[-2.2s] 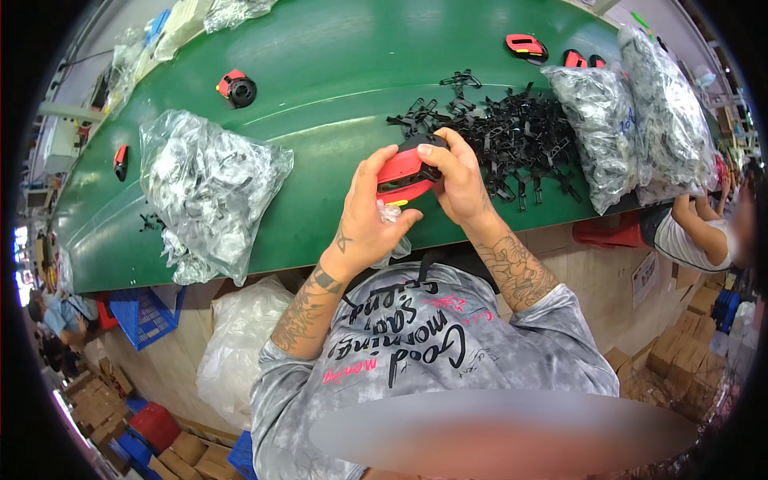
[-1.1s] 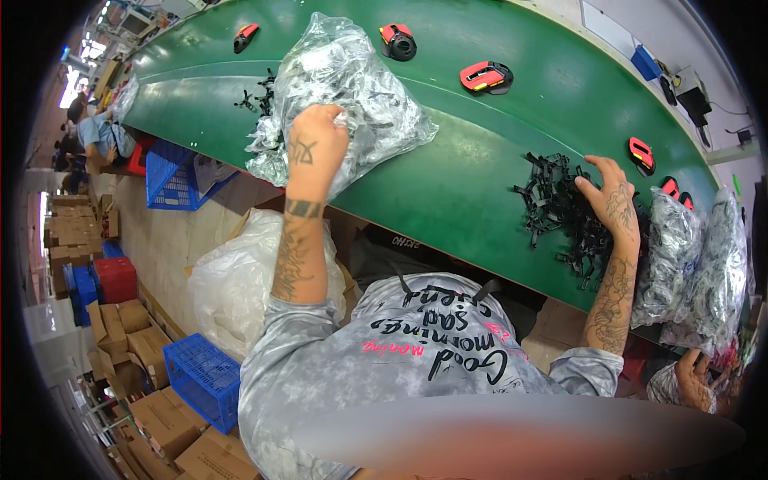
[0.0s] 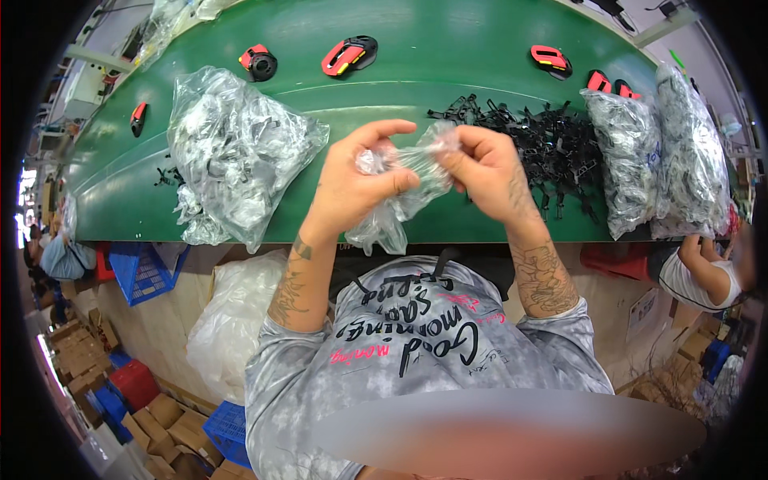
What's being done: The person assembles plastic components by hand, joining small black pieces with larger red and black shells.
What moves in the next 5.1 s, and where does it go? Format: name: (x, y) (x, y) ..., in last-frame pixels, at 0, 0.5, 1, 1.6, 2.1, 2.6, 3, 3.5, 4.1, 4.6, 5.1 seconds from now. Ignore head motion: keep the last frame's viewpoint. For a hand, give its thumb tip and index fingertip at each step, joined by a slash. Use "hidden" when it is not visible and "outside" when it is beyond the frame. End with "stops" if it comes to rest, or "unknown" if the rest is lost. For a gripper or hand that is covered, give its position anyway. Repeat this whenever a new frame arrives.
red and black mouse shell: (551, 60) (551, 60) (551, 60) (551, 60) (551, 60) (551, 60) (551, 60) (551, 60) (551, 60) (523, 52) (495, 119)
crumpled clear plastic wrappers: (379, 226) (409, 207) (413, 213) (402, 221) (391, 229) (381, 222) (373, 216) (424, 193) (507, 122) (480, 83) (438, 204)
small clear plastic bag: (425, 160) (438, 119) (411, 138) (425, 162) (434, 168) (421, 152) (449, 160) (464, 153) hidden hidden hidden
small black plastic piece: hidden hidden (429, 156) hidden hidden hidden (437, 157) (490, 148) (540, 141) (599, 138) (503, 139)
left hand: (415, 165)/(413, 142) (400, 134)/(407, 129) (410, 152)/(414, 155) (419, 187)/(414, 185) (437, 186)/(416, 179) (457, 196)/(445, 195) (403, 140)/(401, 153) (420, 141)/(419, 151) (541, 82)/(533, 75) (506, 61)/(496, 33) (462, 161)/(449, 105)
right hand: (434, 153)/(430, 155) (439, 175)/(430, 170) (456, 140)/(453, 146) (443, 141)/(438, 132) (454, 146)/(458, 139) (435, 168)/(429, 170) (439, 150)/(430, 145) (463, 151)/(457, 148) (548, 147)/(551, 141) (607, 146)/(607, 130) (518, 146)/(514, 139)

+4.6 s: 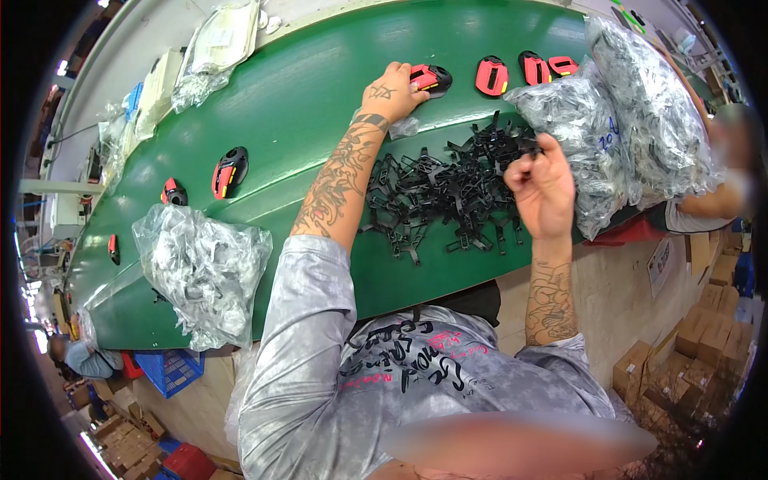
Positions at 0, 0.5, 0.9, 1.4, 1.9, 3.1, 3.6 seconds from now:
red and black mouse shell: (426, 82) (367, 223) (331, 255) (335, 254) (349, 253) (349, 265) (337, 258)
crumpled clear plastic wrappers: (403, 126) (364, 297) (364, 314) (367, 318) (371, 316) (363, 316) (356, 338)
small black plastic piece: (529, 154) (409, 212) (349, 249) (358, 247) (363, 263) (353, 270) (349, 249)
left hand: (421, 92)/(402, 65) (370, 254)/(348, 194) (340, 270)/(322, 221) (333, 265)/(333, 222) (338, 266)/(345, 233) (327, 266)/(343, 247) (351, 287)/(335, 244)
right hand: (540, 161)/(537, 139) (425, 215)/(422, 206) (367, 242)/(377, 238) (368, 244)/(386, 232) (358, 262)/(381, 193) (361, 272)/(391, 216) (371, 236)/(362, 197)

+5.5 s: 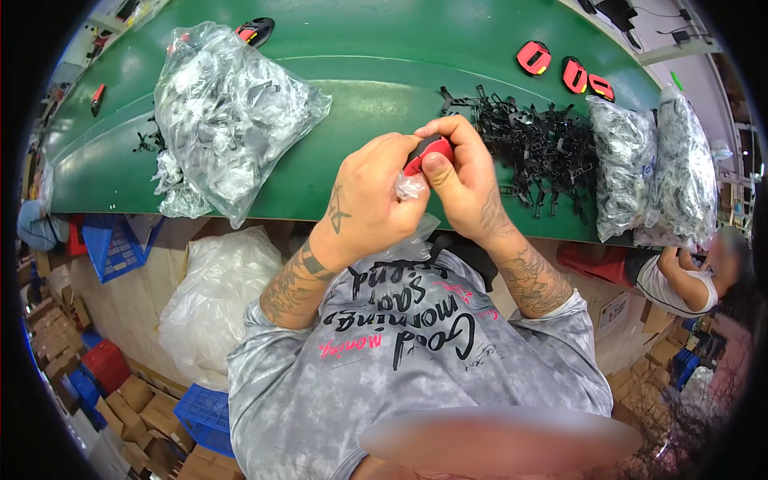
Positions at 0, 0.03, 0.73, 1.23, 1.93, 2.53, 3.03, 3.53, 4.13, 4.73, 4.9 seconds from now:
red and black mouse shell: (428, 155) (423, 155) (140, 187) (148, 178) stops
crumpled clear plastic wrappers: (414, 222) (410, 223) (156, 188) (216, 223) (263, 183) (401, 193) (423, 206) (421, 206) (427, 202) (433, 178) (437, 167)
small clear plastic bag: hidden hidden hidden hidden (236, 126) (442, 137) (460, 129) (447, 134) (456, 140) (467, 135) (464, 131)
small black plastic piece: hidden hidden hidden hidden hidden (450, 133) (458, 127) hidden hidden (470, 133) (511, 128)
left hand: (421, 176)/(424, 149) (414, 174)/(415, 147) (126, 193)/(129, 192) (192, 170)/(187, 165) (221, 117)/(223, 113) (418, 144)/(415, 109) (437, 122)/(442, 140) (430, 132)/(434, 136) (426, 125)/(424, 126) (453, 118)/(445, 120) (436, 87)/(435, 92)
right hand: (423, 157)/(419, 139) (415, 159)/(414, 139) (464, 160)/(461, 140) (473, 171)/(473, 158) (466, 186)/(462, 175) (479, 132)/(476, 150) (491, 142)/(494, 137) (498, 147)/(472, 135) (489, 140)/(478, 130) (482, 142)/(474, 148) (515, 131)/(504, 143)

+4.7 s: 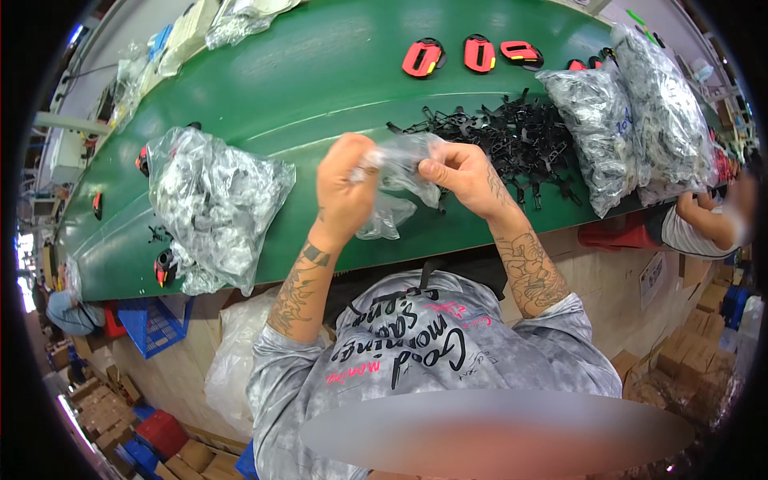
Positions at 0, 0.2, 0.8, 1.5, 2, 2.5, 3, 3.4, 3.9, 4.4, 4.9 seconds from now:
red and black mouse shell: (422, 58) (422, 58) (412, 50) (385, 157) (382, 157) (384, 152) (384, 154) (402, 142) (278, 109) (262, 107) (262, 107)
crumpled clear plastic wrappers: (384, 216) (389, 203) (395, 110) (381, 244) (380, 248) (392, 239) (394, 247) (395, 221) (313, 152) hidden hidden
small black plastic piece: (408, 161) (452, 139) (506, 138) (394, 169) (389, 172) (385, 172) (392, 167) (407, 156) hidden hidden hidden
left hand: (384, 155)/(380, 158) (364, 131)/(366, 135) (415, 71)/(384, 51) (378, 189)/(370, 148) (375, 179)/(368, 147) (374, 171)/(370, 148) (376, 179)/(372, 151) (382, 154)/(375, 131) (282, 115)/(251, 99) (245, 423)/(246, 427) (235, 383)/(230, 383)
right hand: (422, 165)/(422, 172) (454, 142)/(451, 156) (505, 144)/(502, 133) (402, 163)/(417, 159) (401, 166)/(427, 139) (386, 168)/(421, 108) (403, 161)/(419, 103) (425, 117)/(422, 110) (469, 126)/(456, 108) (457, 133)/(447, 124) (450, 159)/(442, 144)

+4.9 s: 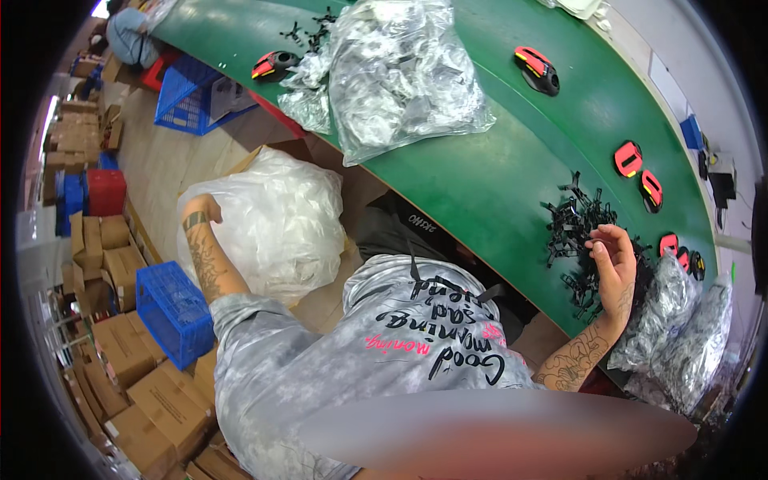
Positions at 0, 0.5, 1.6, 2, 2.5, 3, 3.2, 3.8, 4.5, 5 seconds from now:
small clear plastic bag: hidden (437, 71) (570, 196) (563, 210) (569, 216) (579, 206) (572, 204) (573, 209) (563, 175) (556, 182)
left hand: (219, 221)/(213, 218) (429, 73)/(433, 50) (557, 203)/(539, 205) (569, 181)/(566, 198) (545, 175)/(554, 169) (556, 211)/(578, 201) (548, 196)/(567, 194) (534, 193)/(546, 201) (516, 164)/(524, 159) (545, 188)/(538, 191)
right hand: (596, 242)/(597, 226) (589, 253)/(594, 236) (570, 204)/(562, 221) (579, 221)/(567, 245) (595, 221)/(582, 229) (593, 216)/(577, 231) (587, 219)/(571, 230) (596, 216)/(581, 227) (590, 179)/(580, 191) (582, 191)/(572, 201)

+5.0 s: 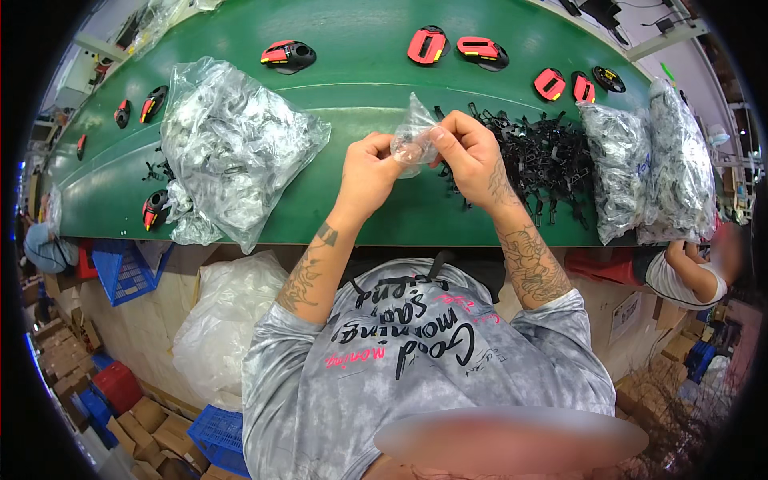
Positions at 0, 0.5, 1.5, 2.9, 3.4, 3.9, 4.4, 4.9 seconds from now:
red and black mouse shell: (426, 46) (426, 46) (426, 46) (426, 153) (427, 157) (434, 153) (434, 148) (404, 110)
small clear plastic bag: (414, 136) (424, 143) (473, 138) (384, 163) (391, 173) (388, 167) (383, 159) (365, 115)
small black plastic piece: (409, 146) (404, 149) (495, 105) (422, 164) (425, 168) (425, 166) (420, 151) (395, 115)
left hand: (410, 148)/(409, 154) (387, 139)/(391, 154) (479, 124)/(479, 121) (415, 179)/(411, 129) (414, 179)/(415, 132) (416, 171)/(415, 129) (402, 154)/(412, 128) (377, 122)/(380, 98)
right hand: (440, 126)/(441, 140) (447, 141)/(461, 144) (490, 125)/(478, 121) (446, 158)/(453, 165) (442, 165)/(458, 166) (432, 168)/(469, 127) (442, 161)/(449, 125) (461, 131)/(465, 118)

